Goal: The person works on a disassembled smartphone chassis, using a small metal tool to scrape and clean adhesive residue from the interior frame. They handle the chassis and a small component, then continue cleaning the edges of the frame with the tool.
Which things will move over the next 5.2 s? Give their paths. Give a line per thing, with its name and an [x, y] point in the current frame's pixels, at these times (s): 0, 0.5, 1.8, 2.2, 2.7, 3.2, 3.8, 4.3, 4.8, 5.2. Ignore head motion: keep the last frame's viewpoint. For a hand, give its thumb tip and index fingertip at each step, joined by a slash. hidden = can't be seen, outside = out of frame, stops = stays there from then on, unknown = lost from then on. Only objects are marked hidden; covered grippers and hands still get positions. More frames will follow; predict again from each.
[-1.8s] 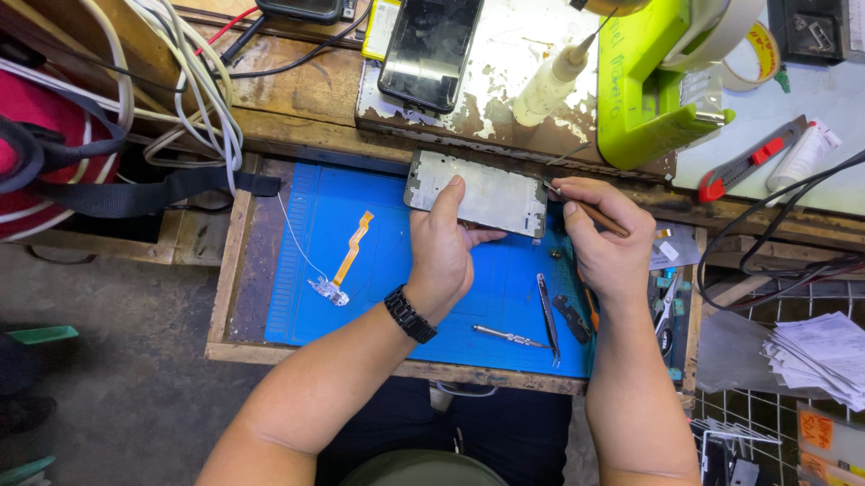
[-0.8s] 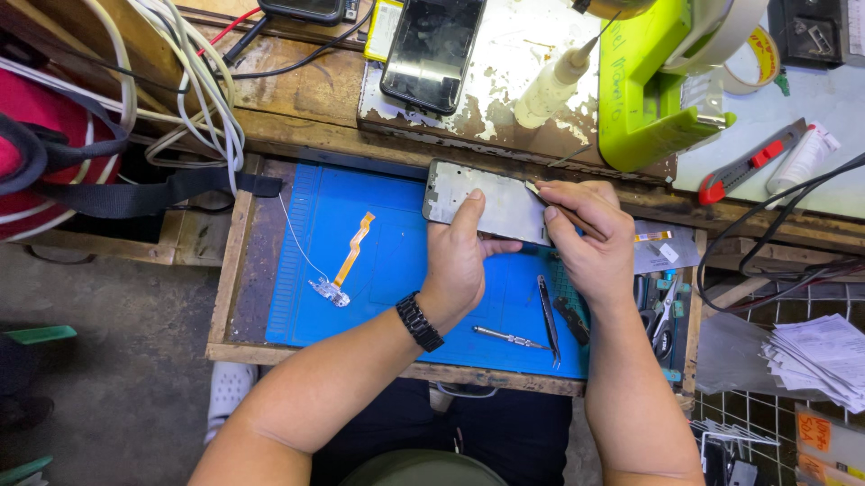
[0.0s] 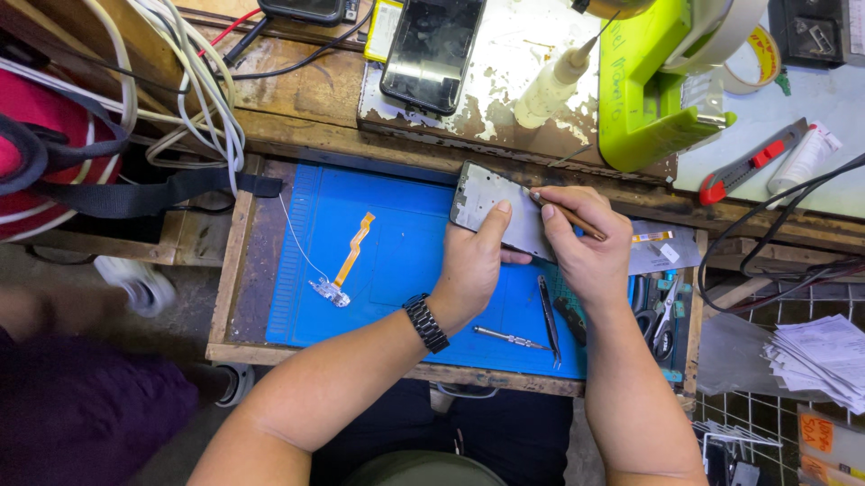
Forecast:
gray smartphone chassis: [511, 213] [510, 210] [503, 206] [512, 210] [515, 201] [523, 226] [518, 231] [522, 232] [514, 229] [504, 218]
copper-handled metal scraper: [568, 215] [562, 207] [560, 205] [580, 209] [589, 201] [591, 202] [574, 200] stops
left hand: [504, 203]/[515, 195] [508, 201]/[516, 195] [508, 196]/[514, 190] [514, 200]/[521, 202] [517, 196]/[522, 185] [532, 220]/[528, 172] [527, 221]/[539, 157] [524, 223]/[532, 160] [516, 215]/[527, 156] [514, 201]/[527, 160]
right hand: [545, 209]/[541, 192] [541, 200]/[540, 187] [542, 196]/[540, 185] [559, 195]/[555, 186] [575, 192]/[573, 179] [568, 197]/[575, 179] [560, 193]/[560, 176] stops

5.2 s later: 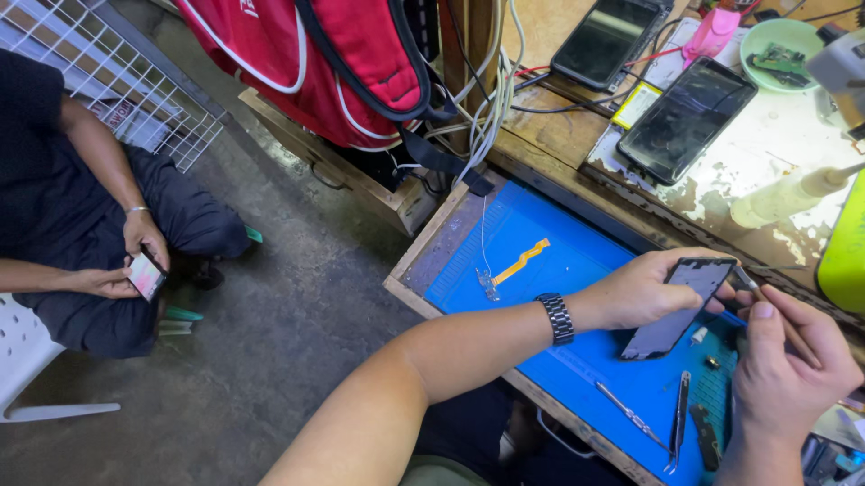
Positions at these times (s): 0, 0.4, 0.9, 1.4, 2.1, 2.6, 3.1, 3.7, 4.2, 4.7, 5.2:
gray smartphone chassis: [677, 308] [667, 298] [657, 272] [638, 248] [667, 300] [669, 324] [667, 311] [641, 255] [635, 246] [637, 244] [642, 247]
copper-handled metal scraper: [776, 315] [750, 323] [719, 324] [714, 344] [705, 320] [725, 310] [698, 307] [644, 321] [650, 329] [657, 319] [653, 316]
left hand: [697, 296]/[728, 265] [692, 274]/[718, 250] [676, 235]/[692, 233] [624, 193]/[667, 194] [649, 211]/[729, 260] [668, 233]/[731, 290] [663, 219]/[729, 265] [600, 167]/[684, 209] [594, 162]/[678, 198] [601, 168]/[677, 201] [611, 173]/[681, 204]
right hand: [766, 301]/[770, 290] [734, 309]/[735, 299] [702, 313]/[702, 303] [692, 336]/[687, 322] [705, 327]/[709, 310] [714, 317]/[734, 299] [682, 320]/[702, 295] [637, 339]/[644, 313] [641, 345]/[642, 320] [660, 332]/[653, 314] [656, 331]/[646, 311]

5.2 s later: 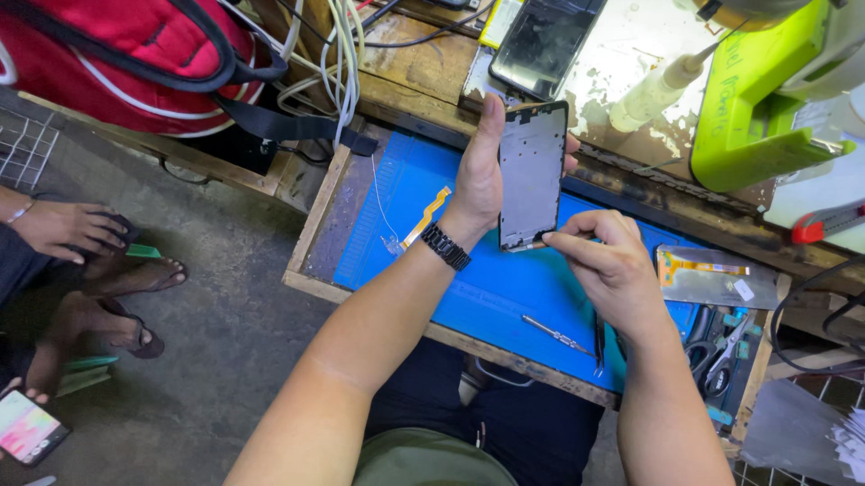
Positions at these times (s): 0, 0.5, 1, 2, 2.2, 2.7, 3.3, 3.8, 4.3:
gray smartphone chassis: [531, 175] [531, 174] [524, 165] [539, 177] [542, 180] [539, 180] [548, 188] [561, 214] [563, 219]
copper-handled metal scraper: [556, 243] [556, 242] [554, 245] [641, 254] [718, 277] [632, 220] [621, 206] [633, 194] [639, 195]
left hand: [481, 101]/[559, 120] [479, 101]/[559, 119] [464, 98]/[550, 111] [490, 105]/[565, 128] [496, 108]/[570, 132] [489, 104]/[570, 130] [513, 115]/[580, 138] [537, 132]/[603, 149] [540, 135]/[608, 153]
right hand: [561, 257]/[548, 240] [558, 256]/[544, 240] [552, 254]/[542, 236] [643, 269]/[647, 251] [698, 289]/[703, 275] [642, 229]/[647, 218] [629, 213]/[638, 201] [639, 214]/[651, 192] [644, 212]/[652, 194]

